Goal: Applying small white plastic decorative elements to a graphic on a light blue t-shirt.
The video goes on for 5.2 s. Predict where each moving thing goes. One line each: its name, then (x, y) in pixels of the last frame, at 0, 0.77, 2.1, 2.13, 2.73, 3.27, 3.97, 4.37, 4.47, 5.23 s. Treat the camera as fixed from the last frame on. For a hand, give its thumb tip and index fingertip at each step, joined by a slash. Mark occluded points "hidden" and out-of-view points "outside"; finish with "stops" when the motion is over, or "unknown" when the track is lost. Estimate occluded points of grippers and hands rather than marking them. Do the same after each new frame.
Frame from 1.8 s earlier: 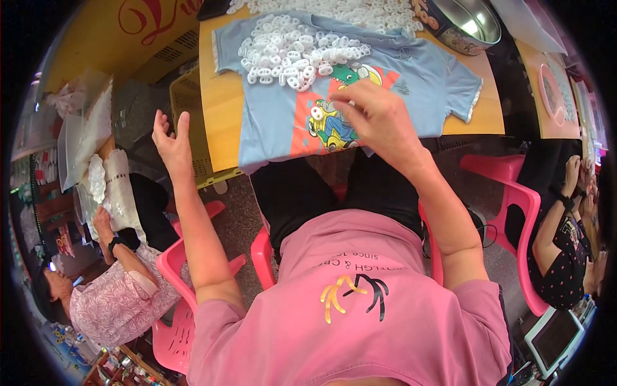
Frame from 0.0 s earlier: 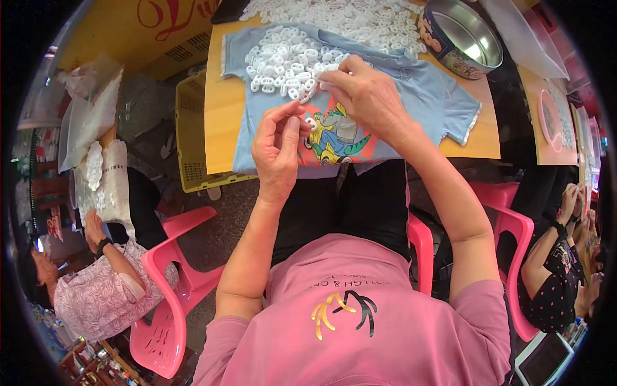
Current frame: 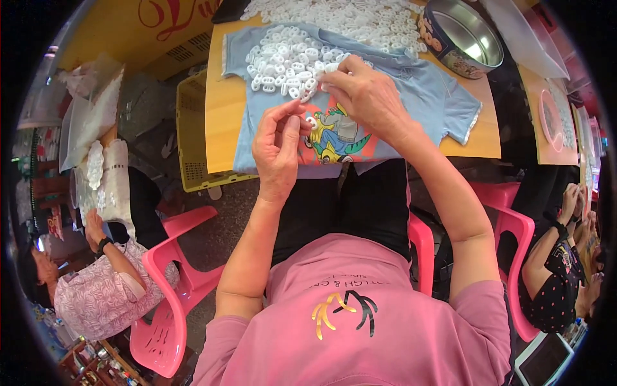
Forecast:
left hand: (295, 118)/(299, 104) (287, 114)/(290, 100) (287, 115)/(289, 102) (287, 115)/(290, 102) (288, 114)/(291, 101) (289, 115)/(292, 103) (279, 121)/(290, 103) (285, 112)/(301, 94) (282, 118)/(296, 101) (291, 114)/(297, 98)
right hand: (336, 88)/(330, 78) (321, 92)/(315, 85) (365, 94)/(361, 82) (365, 93)/(361, 82) (365, 92)/(362, 80) (363, 94)/(361, 81) (363, 95)/(361, 84) stops

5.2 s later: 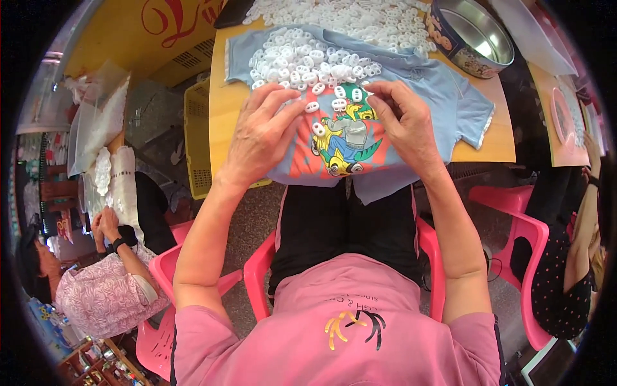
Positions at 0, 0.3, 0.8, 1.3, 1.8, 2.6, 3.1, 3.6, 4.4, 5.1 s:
small white plastic insert: (370, 94) (369, 96) (370, 90) (350, 124) (352, 130) (353, 131) (354, 131) (357, 132) (372, 132) (371, 134)
left hand: (297, 120)/(303, 104) (290, 110)/(296, 98) (343, 112)/(346, 102) (350, 128)/(351, 121) (347, 133)/(347, 131) unknown
right hand: (374, 100)/(371, 90) (372, 102)/(370, 92) (378, 96)/(374, 85) (364, 124)/(359, 115) (428, 108)/(426, 100) (422, 116)/(425, 109) (419, 123)/(423, 116) (435, 113)/(440, 108) (389, 127)/(379, 125) (385, 131)/(377, 127)

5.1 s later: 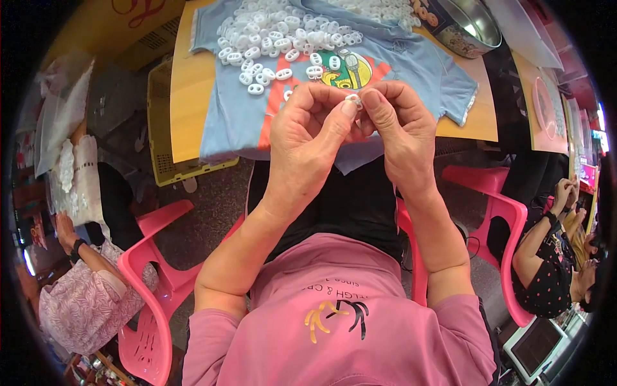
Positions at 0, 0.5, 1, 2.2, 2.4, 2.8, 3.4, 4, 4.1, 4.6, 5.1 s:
small white plastic insert: (354, 100) (345, 99) (345, 124) (268, 117) (269, 112) (302, 114) (314, 121) (317, 122) (317, 120) (320, 117) hidden
white oval two-hole plastic shell: (283, 74) (283, 74) (283, 74) (284, 75) (289, 78) (318, 104) (338, 111) (324, 115) (322, 114) (325, 112) (331, 112)
left hand: (352, 104)/(350, 101) (342, 103)/(341, 101) (340, 125)/(339, 125) (264, 121)/(266, 119) (268, 118)/(271, 115) (298, 121)/(297, 110) (310, 125)/(308, 118) (317, 125)/(314, 122) (320, 124)/(317, 122) (320, 124)/(318, 121) (319, 121)/(320, 116)
right hand: (370, 97)/(360, 94) (365, 97)/(356, 95) (363, 125)/(368, 114) (294, 71)/(291, 59) (300, 77)/(296, 70) (328, 102)/(317, 85) (349, 108)/(335, 94) (339, 115)/(332, 100) (336, 116)/(329, 102) (340, 122)/(334, 100) (345, 119)/(337, 100)

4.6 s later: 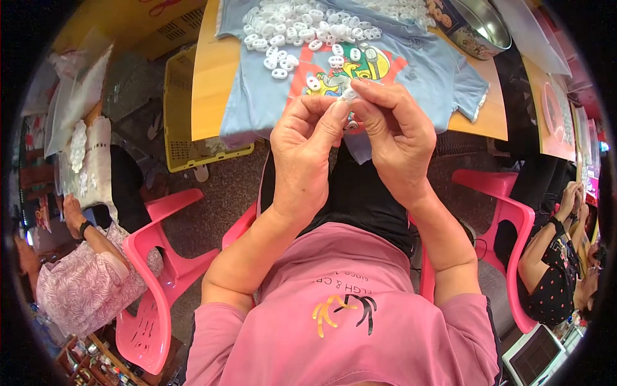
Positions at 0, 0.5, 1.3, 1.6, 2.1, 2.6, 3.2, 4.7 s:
white oval two-hole plastic shell: (348, 95) (356, 95) (350, 113) (325, 106) (336, 207) (174, 131) hidden hidden
left hand: (342, 106)/(340, 105) (341, 104)/(341, 101) (339, 123)/(375, 97) (300, 103)/(347, 85) (335, 184)/(344, 194) (159, 127)/(169, 125) (246, 100)/(249, 75) (354, 85)/(350, 69)
right hand: (360, 106)/(356, 85) (366, 104)/(358, 87) (360, 123)/(352, 112) (346, 118)/(330, 99) (362, 107)/(346, 96) (399, 79)/(389, 69) (345, 64)/(341, 56) (374, 87)/(365, 73)

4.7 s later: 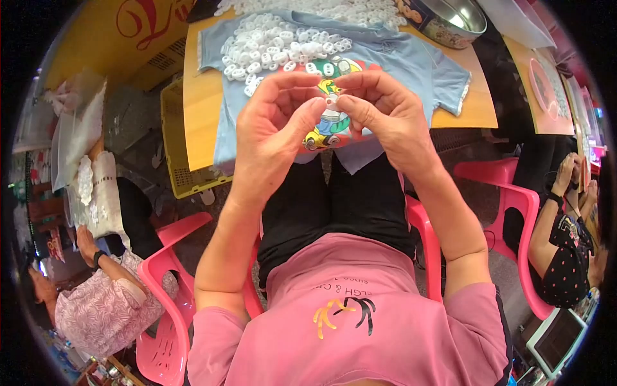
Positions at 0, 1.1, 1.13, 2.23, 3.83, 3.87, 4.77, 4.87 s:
small white plastic insert: (331, 99) (362, 123) (362, 123) (355, 110) (342, 106) (341, 106) (345, 116) (342, 112)
left hand: (323, 104)/(319, 88) (357, 128)/(356, 125) (358, 128)/(356, 126) (350, 115)/(350, 110) (337, 107)/(337, 108) (337, 108)/(338, 110) (347, 121)/(343, 124) (342, 117)/(340, 121)
right hand: (343, 102)/(334, 89) (395, 72)/(396, 65) (395, 71)/(396, 65) (371, 103)/(360, 102) (371, 99)/(361, 92) (370, 100)/(361, 91) (353, 119)/(360, 116) (352, 116)/(358, 112)

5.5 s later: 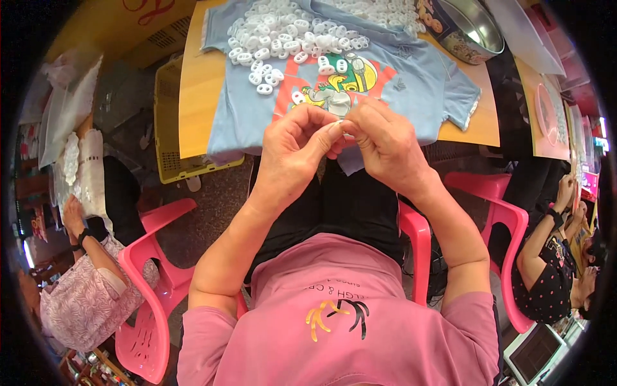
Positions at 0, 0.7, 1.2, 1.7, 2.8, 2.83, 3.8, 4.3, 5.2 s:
small white plastic insert: (339, 123) (312, 109) (343, 100) (345, 100) (342, 109) (340, 111) hidden hidden hidden
white oval two-hole plastic shell: (341, 66) (341, 67) (360, 93) (361, 96) (348, 103) (346, 105) (163, 90) hidden hidden
left hand: (341, 128)/(341, 126) (309, 112)/(309, 113) (338, 100)/(338, 103) (343, 104)/(342, 106) (339, 111)/(345, 100) (338, 112)/(346, 100) (173, 90)/(171, 78) (162, 98)/(141, 85) (348, 104)/(356, 88)
right hand: (347, 125)/(357, 127) (345, 69)/(348, 59) (377, 90)/(356, 84) (376, 95)/(359, 85) (363, 104)/(355, 74) (362, 105)/(356, 72) (369, 74)/(365, 64) (363, 47)/(362, 40) (371, 96)/(359, 77)

